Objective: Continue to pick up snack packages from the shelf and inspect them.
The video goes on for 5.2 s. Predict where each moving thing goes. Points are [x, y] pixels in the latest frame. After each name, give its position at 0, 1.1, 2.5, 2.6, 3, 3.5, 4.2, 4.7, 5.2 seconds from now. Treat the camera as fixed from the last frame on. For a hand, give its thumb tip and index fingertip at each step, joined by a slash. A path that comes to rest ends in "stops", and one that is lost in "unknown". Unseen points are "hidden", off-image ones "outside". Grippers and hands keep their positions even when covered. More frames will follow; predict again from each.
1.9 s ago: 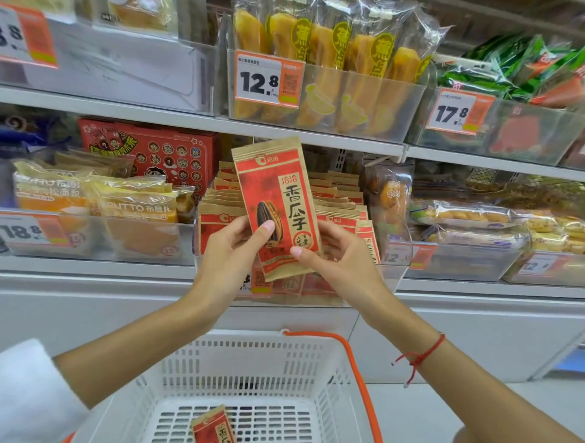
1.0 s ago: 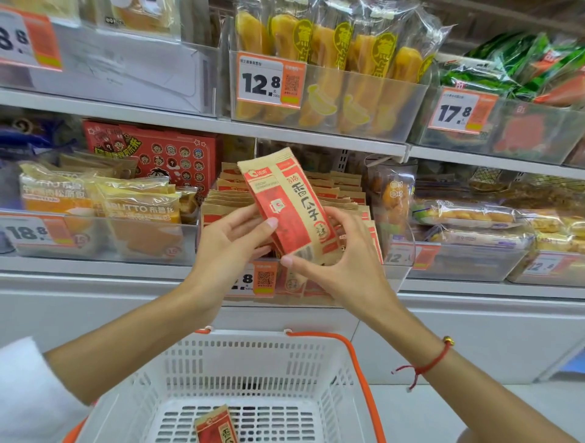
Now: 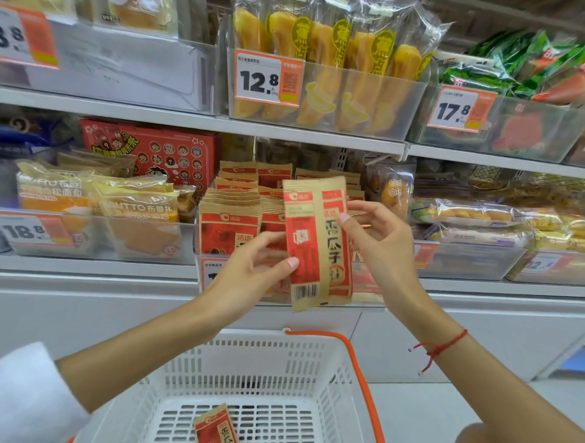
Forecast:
red and tan sunflower seed packet: [318, 242] [297, 221] [308, 121] [328, 113] [380, 143] [381, 163] [369, 203] hidden hidden
left hand: [298, 257]/[300, 232] [271, 209]/[271, 195] [287, 115]/[289, 93] [308, 104]/[311, 81] [370, 125]/[363, 126] [373, 145]/[369, 141] [362, 185]/[360, 191] [370, 193]/[357, 204] [358, 198]/[350, 210]
right hand: [340, 213]/[344, 204] [333, 227]/[296, 236] [362, 196]/[356, 195] [370, 199]/[360, 200] [380, 209]/[368, 209] [381, 205]/[375, 205] [379, 218]/[370, 208] [367, 213]/[361, 198] [348, 196]/[348, 191]

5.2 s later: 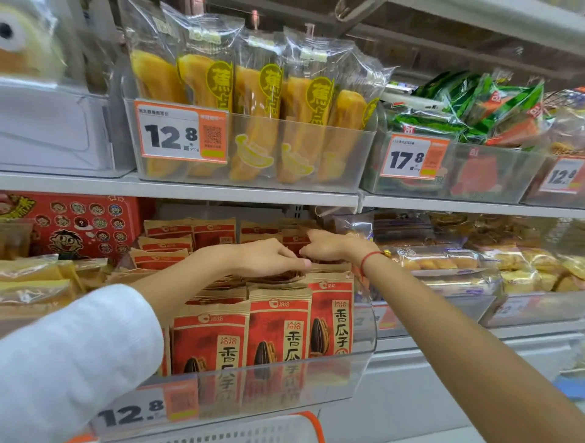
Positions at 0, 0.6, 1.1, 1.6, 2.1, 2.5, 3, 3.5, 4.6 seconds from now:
red and tan sunflower seed packet: hidden hidden [318, 257] [309, 194] [228, 282] [240, 368] [233, 369] [190, 327] [184, 359]
left hand: [309, 263]/[303, 273] [316, 258]/[303, 269] [299, 255]/[288, 230] [296, 214]/[288, 199] [204, 328]/[215, 283] [208, 411]/[229, 368] [208, 388]/[211, 360] [163, 357]/[169, 317] [173, 398]/[170, 321]
right hand: [302, 252]/[303, 242] [323, 259]/[316, 257] [330, 236]/[324, 233] [335, 197]/[367, 155] [252, 298]/[258, 272] [254, 310]/[248, 310] [246, 319]/[249, 302] [219, 370]/[225, 322] [198, 394]/[216, 338]

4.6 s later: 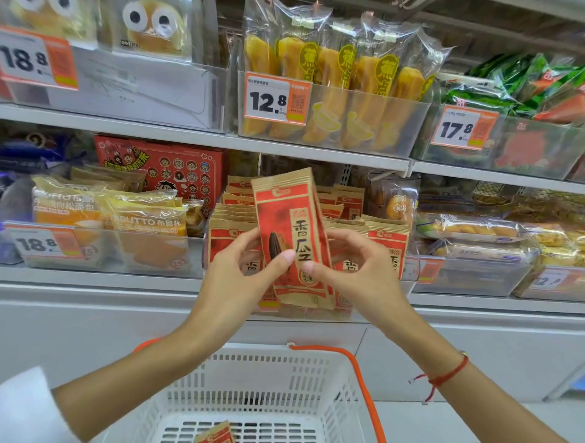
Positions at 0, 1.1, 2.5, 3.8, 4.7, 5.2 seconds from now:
red and tan sunflower seed packet: [293, 239] [286, 248] [263, 254] [278, 245] [344, 176] [366, 183]
left hand: [294, 252]/[281, 219] [288, 237]/[289, 217] [240, 247]/[242, 232] [268, 258]/[266, 233] [319, 195]/[326, 179] [346, 173]/[343, 171]
right hand: [302, 263]/[312, 231] [295, 292]/[292, 259] [288, 272]/[290, 257] [271, 291]/[301, 248] [362, 180]/[368, 160] [378, 184]/[386, 171]

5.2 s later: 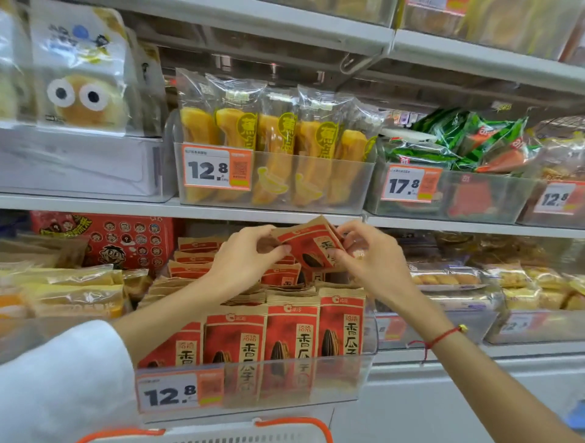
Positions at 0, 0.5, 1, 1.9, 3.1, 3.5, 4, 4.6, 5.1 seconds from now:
red and tan sunflower seed packet: [314, 250] [313, 254] [329, 274] hidden hidden hidden hidden hidden hidden
red and tan sunflower seed packet: hidden hidden hidden hidden [320, 277] [323, 275] [316, 261] [323, 241] [263, 260]
left hand: [292, 242]/[291, 237] [292, 233]/[295, 242] [318, 258]/[313, 265] [283, 266]/[287, 262] [307, 272]/[304, 261] [312, 262]/[310, 263] [302, 255]/[297, 236] [307, 236]/[314, 226] [246, 261]/[257, 247]
right hand: [327, 251]/[334, 237] [321, 246]/[329, 245] [340, 256]/[336, 253] [312, 268]/[312, 251] [323, 254]/[317, 254] [339, 261]/[326, 257] [333, 240]/[328, 243] [339, 241]/[337, 233] [278, 260]/[279, 245]

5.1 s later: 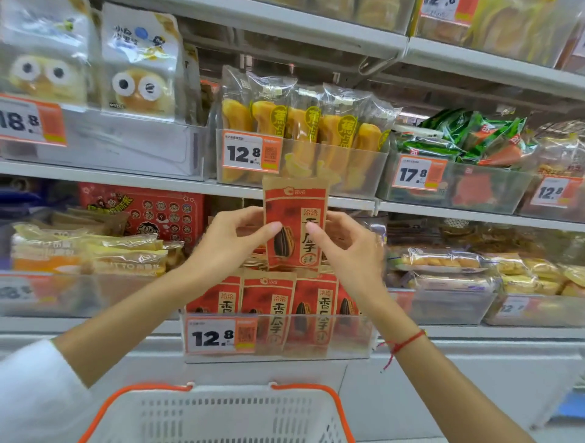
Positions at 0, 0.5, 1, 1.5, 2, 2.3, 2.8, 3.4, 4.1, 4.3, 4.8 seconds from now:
red and tan sunflower seed packet: [295, 224] [275, 244] [260, 302] [268, 325] [269, 295] [264, 287] [282, 303] [246, 261] [261, 278] [262, 287] [283, 312]
left hand: [283, 222]/[291, 213] [255, 250]/[263, 226] [243, 268]/[249, 258] [252, 291]/[253, 284] [252, 296]/[257, 290] [245, 290]/[251, 282] [265, 311]/[271, 294] [248, 277]/[239, 260] [257, 290]/[254, 270] [248, 288]/[251, 268] [266, 313]/[275, 297]
right hand: [307, 225]/[309, 213] [291, 253]/[296, 233] [273, 283]/[275, 275] [286, 274]/[286, 276] [284, 287]/[296, 261] [287, 293]/[286, 270] [281, 292]/[279, 283] [260, 305]/[274, 279] [245, 328]/[285, 259] [265, 299]/[289, 276] [302, 273]/[306, 265]

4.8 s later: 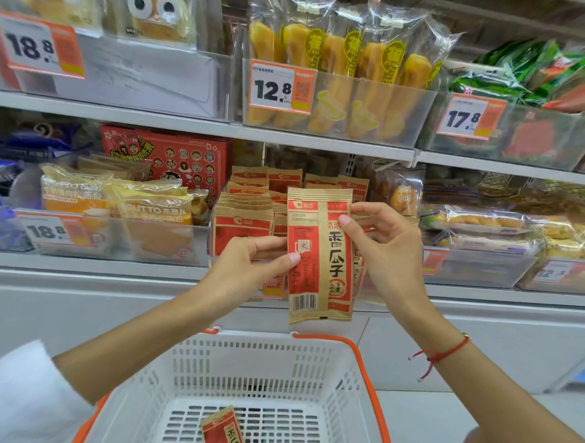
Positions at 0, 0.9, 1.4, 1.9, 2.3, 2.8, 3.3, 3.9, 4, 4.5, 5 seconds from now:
red and tan sunflower seed packet: [320, 255] [291, 205] [288, 200] [299, 222] [310, 217] [361, 154] [362, 171] [369, 202] [368, 211] hidden hidden
left hand: [302, 255]/[312, 239] [278, 220]/[279, 200] [284, 207]/[291, 198] [285, 214]/[301, 214] [280, 212]/[280, 195] [338, 163]/[331, 155] [341, 159]/[342, 162] [364, 189]/[358, 193] [365, 199]/[360, 201] [329, 195]/[328, 194] [334, 196]/[329, 192]
right hand: [340, 216]/[345, 207] [311, 240]/[319, 210] [324, 219]/[328, 193] [282, 259]/[313, 207] [339, 221]/[316, 219] [386, 159]/[390, 131] [377, 178]/[379, 167] [382, 183]/[379, 176] [375, 194]/[370, 191] [359, 199]/[352, 191] [373, 195]/[369, 197]

